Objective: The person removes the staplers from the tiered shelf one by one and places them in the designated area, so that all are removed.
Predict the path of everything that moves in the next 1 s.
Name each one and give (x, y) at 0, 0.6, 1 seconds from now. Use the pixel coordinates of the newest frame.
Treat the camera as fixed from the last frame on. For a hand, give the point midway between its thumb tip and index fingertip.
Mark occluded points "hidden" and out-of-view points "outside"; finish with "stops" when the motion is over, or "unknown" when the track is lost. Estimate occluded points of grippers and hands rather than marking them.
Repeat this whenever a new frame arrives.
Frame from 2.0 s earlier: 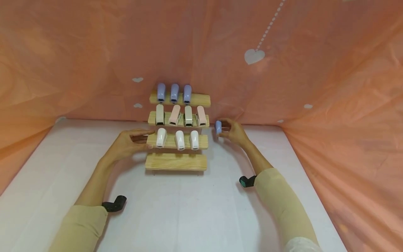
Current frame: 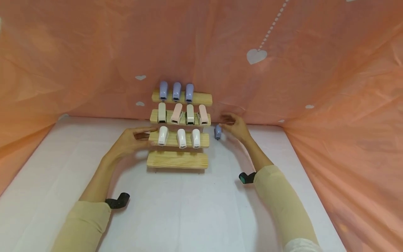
right hand: (218, 120) (215, 104) (207, 96)

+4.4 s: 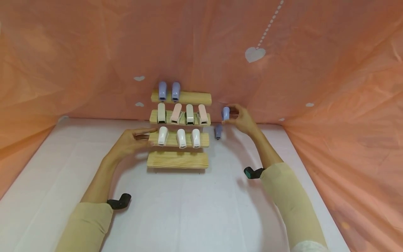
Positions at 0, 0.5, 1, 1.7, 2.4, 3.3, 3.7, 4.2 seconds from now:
purple mini stapler: (226, 113) (227, 121) (226, 127) (224, 131) stops
right hand: (222, 114) (223, 121) (223, 128) (221, 132) (221, 126) (218, 107) (209, 99) (191, 94)

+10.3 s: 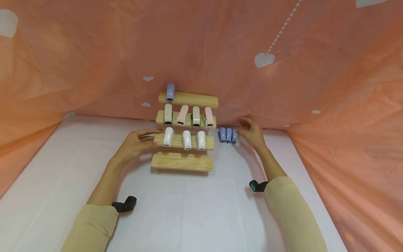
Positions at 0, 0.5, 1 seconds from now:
right hand: (235, 125) (230, 112) (214, 100)

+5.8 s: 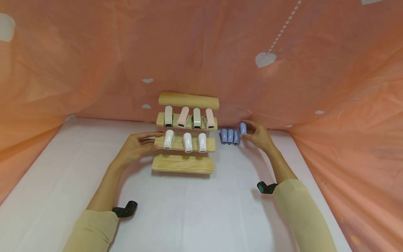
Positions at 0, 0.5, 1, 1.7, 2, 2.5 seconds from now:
right hand: (239, 129) (240, 135) (239, 136) (231, 127) (225, 125) (213, 121)

